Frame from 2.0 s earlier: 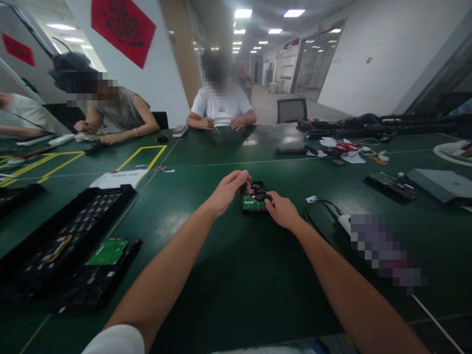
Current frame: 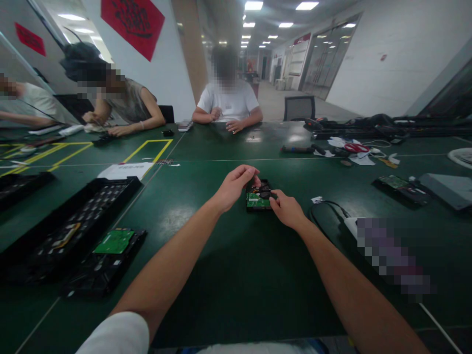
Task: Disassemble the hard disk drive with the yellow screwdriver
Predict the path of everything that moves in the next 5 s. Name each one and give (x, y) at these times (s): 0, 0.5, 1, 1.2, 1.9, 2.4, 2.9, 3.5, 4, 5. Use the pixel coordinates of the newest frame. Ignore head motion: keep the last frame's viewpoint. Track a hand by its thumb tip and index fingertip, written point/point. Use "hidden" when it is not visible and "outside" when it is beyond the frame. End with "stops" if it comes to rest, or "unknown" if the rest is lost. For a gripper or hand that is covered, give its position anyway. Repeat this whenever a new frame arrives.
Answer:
left hand: (254, 169)/(258, 174) (254, 168)/(252, 176) (255, 169)/(255, 178) (255, 170)/(257, 174) (248, 166)/(252, 173) (251, 165)/(249, 173) (255, 169)/(258, 176) (248, 165)/(252, 175) stops

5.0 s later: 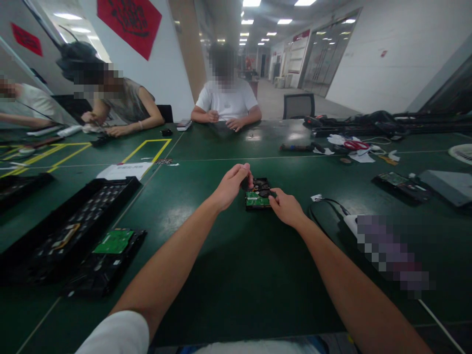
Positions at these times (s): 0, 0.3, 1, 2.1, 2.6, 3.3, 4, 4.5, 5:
left hand: (248, 163)/(250, 175) (252, 166)/(255, 180) (258, 171)/(258, 180) (251, 167)/(255, 184) (255, 172)/(252, 180) (254, 170)/(253, 179) (247, 165)/(253, 180) (250, 167)/(248, 178) (252, 169)/(258, 187)

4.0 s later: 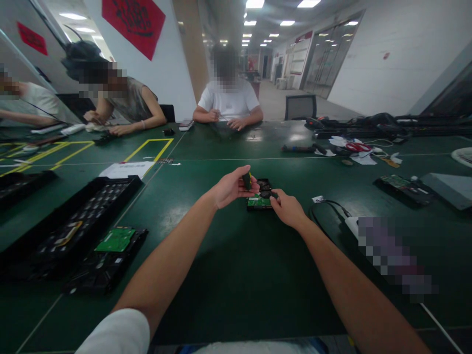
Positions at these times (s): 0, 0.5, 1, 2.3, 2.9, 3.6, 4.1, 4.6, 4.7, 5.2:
left hand: (249, 165)/(255, 181) (252, 167)/(250, 179) (255, 169)/(260, 187) (254, 169)/(255, 178) (248, 169)/(251, 177) (254, 169)/(253, 174) (251, 167)/(252, 173) (252, 170)/(254, 176) (253, 172)/(255, 178) (254, 174)/(258, 180)

